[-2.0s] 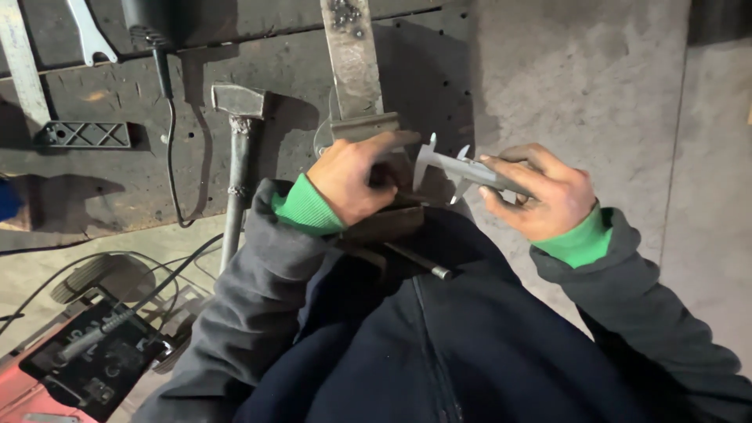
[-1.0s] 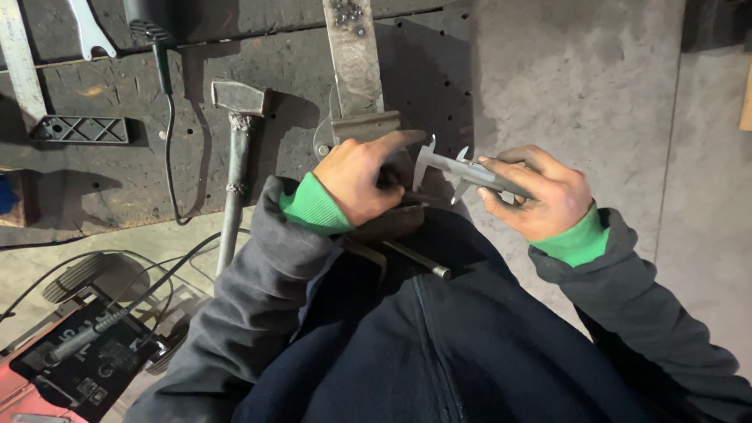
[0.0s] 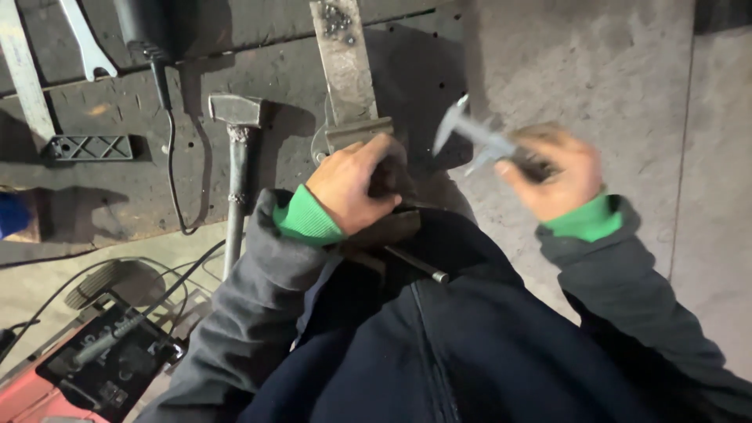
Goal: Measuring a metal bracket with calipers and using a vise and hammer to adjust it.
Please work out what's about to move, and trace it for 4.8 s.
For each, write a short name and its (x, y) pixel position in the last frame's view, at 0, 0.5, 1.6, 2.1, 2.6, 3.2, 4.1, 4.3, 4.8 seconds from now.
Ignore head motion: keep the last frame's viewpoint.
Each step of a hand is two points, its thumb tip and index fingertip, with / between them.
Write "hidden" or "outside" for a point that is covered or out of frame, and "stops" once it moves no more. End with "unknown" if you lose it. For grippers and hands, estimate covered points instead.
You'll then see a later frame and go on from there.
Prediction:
silver vernier caliper: (505, 147) (504, 124) outside (419, 7) stops
bent flat steel bracket: (378, 230) (378, 234) (321, 348) (361, 308) (416, 253) (427, 236) (499, 230) (473, 240) (451, 266)
steel vise handle rod: (416, 262) (416, 262) (416, 262) (416, 262) (416, 262) (416, 262) (361, 225) (390, 210) (365, 221)
left hand: (396, 200)/(395, 161) (325, 222)/(339, 201) (260, 339)/(236, 356) (294, 298)/(272, 310) (376, 232)/(364, 211) (374, 287)/(370, 275) (324, 227)/(324, 224) (416, 215)/(421, 208) (356, 237)/(336, 227)
right hand: (500, 170)/(507, 141) (503, 140)/(513, 116) (404, 14)/outside (452, 238)/(422, 184) (465, 277)/(456, 267) (482, 222)/(478, 209) (562, 189)/(562, 178) (526, 189)/(530, 175) (469, 213)/(466, 202)

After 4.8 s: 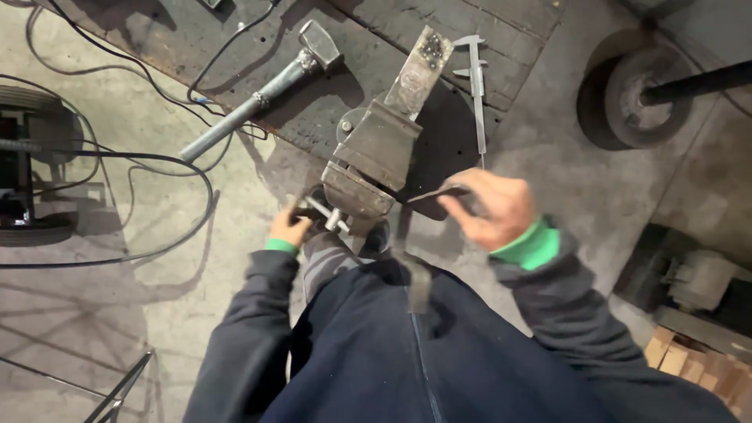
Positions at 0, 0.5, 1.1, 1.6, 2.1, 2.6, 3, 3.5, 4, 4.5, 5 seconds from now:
bent flat steel bracket: (403, 229) (366, 242) (361, 254) (354, 254) (358, 251) (361, 253) (354, 252) (355, 254) (350, 256) (356, 252) (351, 249)
steel vise handle rod: (323, 213) (302, 202) (350, 236) (359, 240) (361, 239) (334, 212) (315, 221) (352, 231) (373, 244) (345, 224) (311, 216)
left hand: (306, 221)/(297, 199) (256, 209)/(262, 177) (314, 242)/(331, 228) (330, 197)/(338, 223) (334, 202)/(341, 216) (292, 174)/(286, 187) (315, 213)/(286, 225) (310, 205)/(317, 222) (341, 200)/(346, 216) (320, 187)/(320, 193) (298, 189)/(293, 206)
right hand: (445, 195)/(450, 181) (394, 193)/(401, 181) (394, 193)/(402, 186) (388, 191)/(396, 186) (387, 195)/(392, 188) (388, 197)/(393, 192) (392, 195)/(398, 191) (391, 195)/(396, 190) (384, 196)/(389, 191) (388, 204)/(393, 197) (390, 200)/(396, 195)

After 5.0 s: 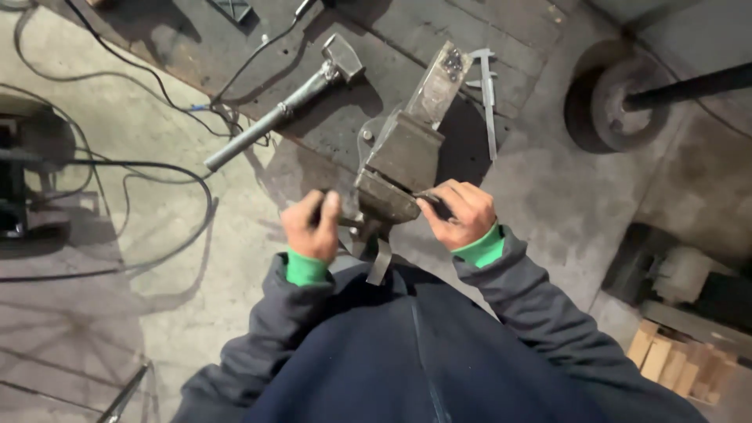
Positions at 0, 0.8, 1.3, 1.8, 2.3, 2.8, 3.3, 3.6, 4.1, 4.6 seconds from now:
silver vernier caliper: (488, 102) (488, 102) (488, 102) (488, 102) (488, 102) (488, 102) (488, 102) (490, 107) (502, 117) (472, 267)
bent flat steel bracket: (383, 253) (386, 255) (388, 255) (394, 252) (392, 254) (393, 254) (397, 235) stops
steel vise handle rod: (345, 221) (376, 245) (362, 243) (342, 226) (343, 220) (352, 219) (359, 220) (381, 221) (369, 206) (369, 206)
left hand: (334, 194)/(327, 211) (346, 193)/(358, 214) (344, 203)/(346, 213) (302, 177)/(304, 191) (328, 199)/(316, 205) (351, 195)/(345, 197) (403, 194)/(389, 198) (449, 238)/(441, 235) (491, 173)/(483, 167) (458, 253)/(452, 230)
right hand: (423, 205)/(429, 201) (421, 202)/(429, 197) (417, 202)/(425, 194) (424, 206)/(432, 199) (430, 210)/(438, 205) (444, 218)/(452, 203) (499, 145)/(535, 136) (487, 133)/(505, 122) (506, 127)/(521, 122) (457, 285)/(463, 263)

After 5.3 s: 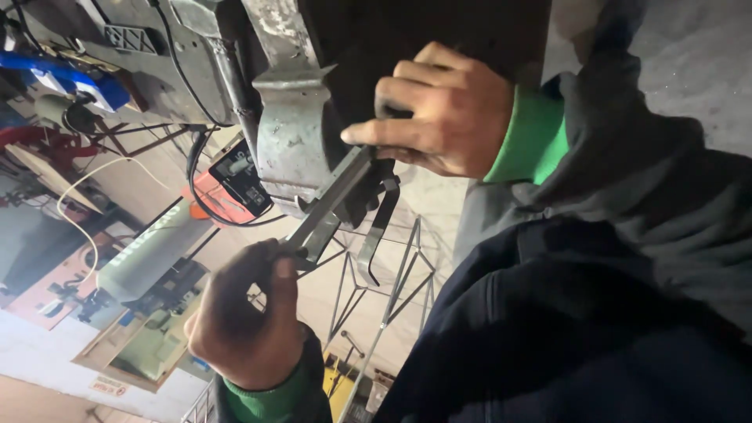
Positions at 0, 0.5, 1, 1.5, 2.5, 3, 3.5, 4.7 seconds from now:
silver vernier caliper: (350, 173) (375, 204) (378, 251) (372, 209) (373, 216) stops
left hand: (281, 257)/(264, 244) (289, 251)/(275, 243) (307, 252)/(302, 230) (327, 268)/(313, 262) (327, 287)/(313, 277) (327, 287)/(314, 274) (311, 294)/(298, 285) (269, 230)/(282, 229)
right hand: (383, 164)/(350, 136) (406, 208)/(394, 180) (400, 268)/(395, 253) (390, 202)/(389, 174) (392, 211)/(387, 164) (394, 208)/(385, 165) (390, 220)/(383, 194) (393, 216)/(387, 196)

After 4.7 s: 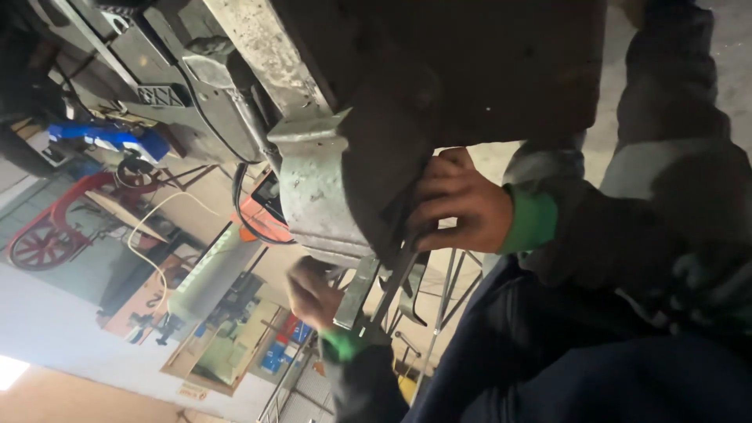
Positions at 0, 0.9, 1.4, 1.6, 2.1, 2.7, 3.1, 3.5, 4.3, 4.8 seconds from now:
silver vernier caliper: (405, 258) (401, 256) (404, 257) (406, 263) (442, 276) (510, 285) (504, 287) (495, 281) (537, 101) (500, 72)
bent flat steel bracket: (362, 284) (362, 284) (362, 284) (363, 289) (422, 262) (449, 253) (431, 260) (427, 258) (415, 290) (403, 299)
steel vise handle rod: (333, 276) hidden hidden hidden (403, 231) stops
left hand: (301, 269)/(315, 265) (318, 276)/(347, 265) (376, 304)/(412, 295) (387, 314)/(417, 325) (386, 313)/(416, 335) (424, 312)/(449, 327) (407, 305)/(437, 326) (397, 306)/(425, 324) (394, 295)/(424, 312) (417, 288)/(445, 302)
right hand: (422, 257)/(413, 235) (418, 258)/(409, 231) (422, 260)/(415, 233) (425, 259)/(415, 237) (457, 274)/(447, 251) (524, 283)/(510, 266) (523, 284)/(507, 268) (513, 279)/(501, 264) (528, 149)/(543, 105) (501, 120)/(466, 85)

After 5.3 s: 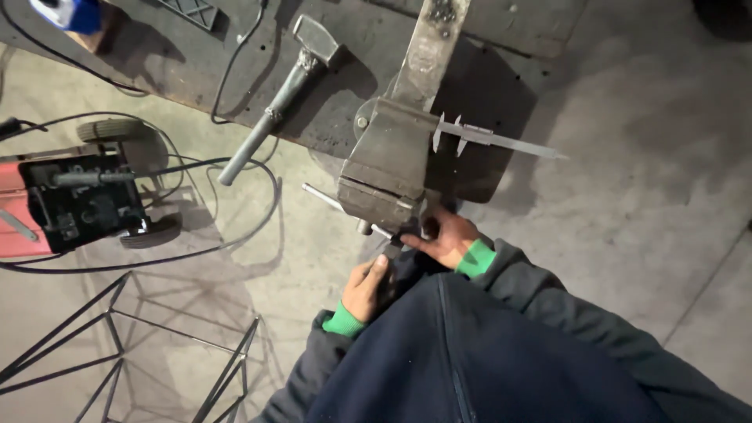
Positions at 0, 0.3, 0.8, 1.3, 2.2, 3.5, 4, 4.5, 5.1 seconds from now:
bent flat steel bracket: (402, 235) (401, 246) (408, 250) (467, 257) (405, 261) (413, 217) (406, 208) (400, 202) (453, 190)
steel vise handle rod: (347, 211) (347, 211) (374, 245) (401, 206) (357, 191) hidden hidden hidden hidden
left hand: (382, 259)/(389, 281) (388, 264)/(397, 284) (360, 251)/(373, 264) (389, 186)/(393, 181) (328, 175)/(344, 179) (398, 228)/(379, 195) (397, 226)/(393, 195) (318, 199)/(306, 195) (408, 198)/(428, 177)
right hand: (405, 240)/(424, 212) (396, 243)/(397, 196) (411, 221)/(406, 209) (463, 217)/(462, 220) (408, 212)/(400, 223) (426, 209)/(423, 190) (412, 202)/(420, 182) (407, 199)/(417, 182) (489, 152)/(504, 134)

